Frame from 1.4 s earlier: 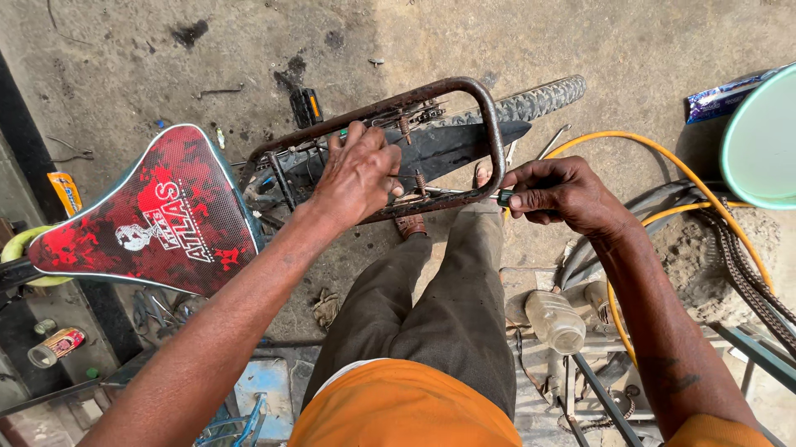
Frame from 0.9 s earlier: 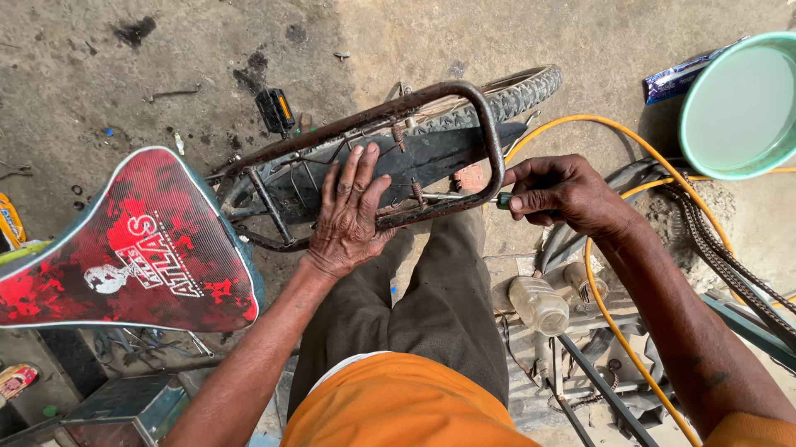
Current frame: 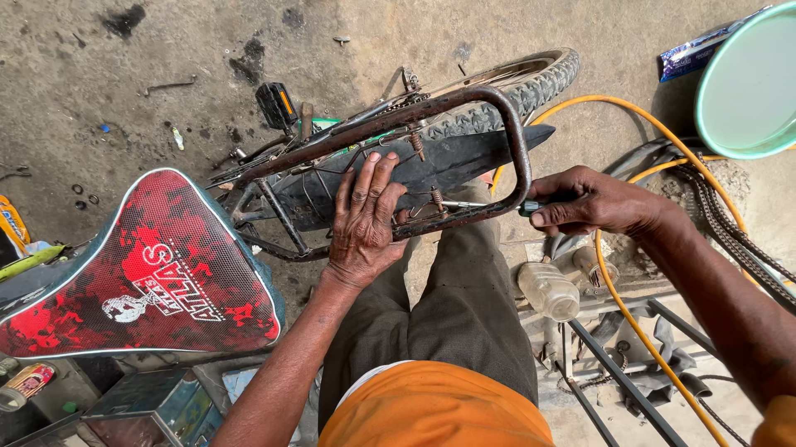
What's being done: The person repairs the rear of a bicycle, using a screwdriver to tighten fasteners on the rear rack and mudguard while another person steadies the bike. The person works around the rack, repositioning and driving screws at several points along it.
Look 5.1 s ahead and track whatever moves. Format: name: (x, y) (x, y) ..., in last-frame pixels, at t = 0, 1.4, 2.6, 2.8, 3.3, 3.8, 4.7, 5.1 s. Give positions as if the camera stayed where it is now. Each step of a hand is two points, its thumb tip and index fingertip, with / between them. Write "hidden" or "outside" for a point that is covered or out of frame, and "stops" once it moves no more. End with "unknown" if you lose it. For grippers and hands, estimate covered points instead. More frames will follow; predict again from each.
green-handled screwdriver: (522, 207) (518, 232) (480, 250) (497, 259) (495, 200) (499, 210) (488, 212) (495, 210)
black bicycle with red Atlas saddle and rear rack: (249, 211) (275, 176) (261, 193) (259, 194) (261, 198) (265, 193) (255, 200) (257, 202)
left hand: (404, 210)/(400, 188) (421, 222)/(410, 199) (399, 208)/(388, 187) (400, 207)/(387, 187) (400, 209)/(389, 176) (389, 202)/(385, 186) (401, 175)/(387, 170) (442, 217)/(398, 164)
right hand: (536, 221)/(516, 209) (557, 245)/(548, 220) (489, 260)/(480, 242) (503, 268)/(495, 249) (524, 204)/(504, 187) (517, 231)/(500, 216) (497, 232)/(497, 206) (503, 225)/(494, 208)

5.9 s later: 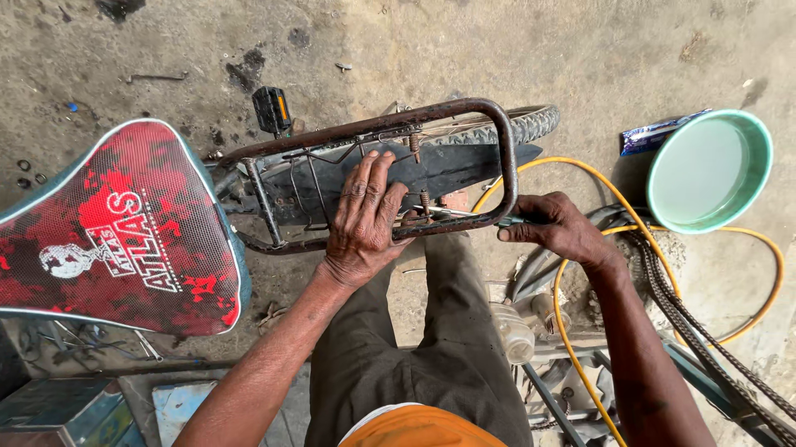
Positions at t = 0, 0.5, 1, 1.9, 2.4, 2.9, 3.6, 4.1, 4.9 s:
green-handled screwdriver: (500, 221) (507, 213) (516, 218) (533, 201) (450, 324) (461, 340) (469, 260) (462, 212) (492, 194)
black bicycle with red Atlas saddle and rear rack: (236, 201) (247, 202) (251, 204) (285, 196) (239, 207) (236, 193) (278, 180) (284, 167) (299, 173)
left hand: (419, 213)/(399, 183) (421, 218)/(406, 187) (410, 220)/(405, 191) (433, 223)/(421, 179) (395, 206)/(382, 179) (371, 174)/(353, 131) (383, 193)/(373, 167) (338, 160)/(312, 147) (350, 152)/(327, 140)
right hand: (501, 234)/(502, 220) (507, 226)/(513, 218) (522, 232)/(528, 232) (547, 214)/(539, 193) (449, 332)/(456, 320) (459, 350)/(464, 337) (492, 286)/(474, 260) (498, 238)/(466, 212) (506, 207)/(506, 190)

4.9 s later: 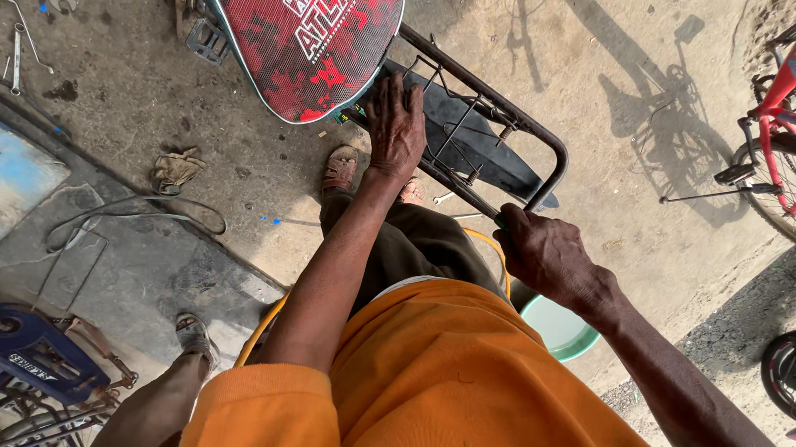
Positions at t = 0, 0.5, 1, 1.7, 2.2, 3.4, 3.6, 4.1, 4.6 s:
green-handled screwdriver: (498, 220) (491, 224) (500, 221) (514, 201) (515, 204) (524, 162) (531, 157) (523, 146) (564, 152)
black bicycle with red Atlas saddle and rear rack: (371, 84) (374, 82) (369, 78) (364, 69) (364, 84) (387, 75) (381, 68) (378, 59) (367, 75)
left hand: (418, 108)/(413, 85) (421, 104)/(419, 74) (423, 73)/(419, 49) (418, 71)/(416, 52) (417, 81)/(415, 61) (425, 142)/(444, 149) (425, 126)/(434, 131) (408, 82)/(379, 69) (403, 113)/(380, 92)
right hand: (498, 234)/(507, 224) (486, 240)/(495, 219) (490, 229)/(509, 222) (529, 192)/(542, 205) (557, 180)/(558, 188) (537, 174)/(559, 168) (538, 171)/(550, 161) (523, 155)/(529, 135) (578, 157)/(582, 153)

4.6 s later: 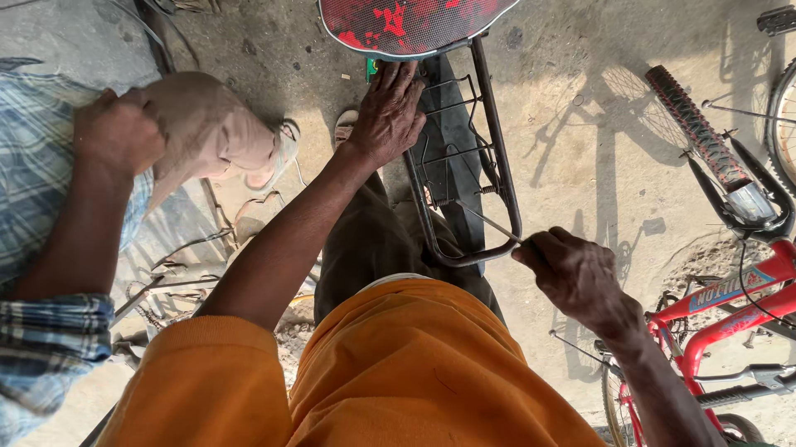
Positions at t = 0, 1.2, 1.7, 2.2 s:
green-handled screwdriver: (517, 241) (554, 280) (573, 231) (600, 145)
black bicycle with red Atlas saddle and rear rack: (423, 60) (435, 40) (439, 25) (439, 25)
left hand: (427, 113)/(422, 81) (506, 59)/(488, 31) (417, 131)/(417, 125) (298, 179)/(296, 178)
right hand: (524, 252)/(529, 252) (550, 287)/(553, 284) (568, 242)/(563, 241) (589, 166)/(586, 152)

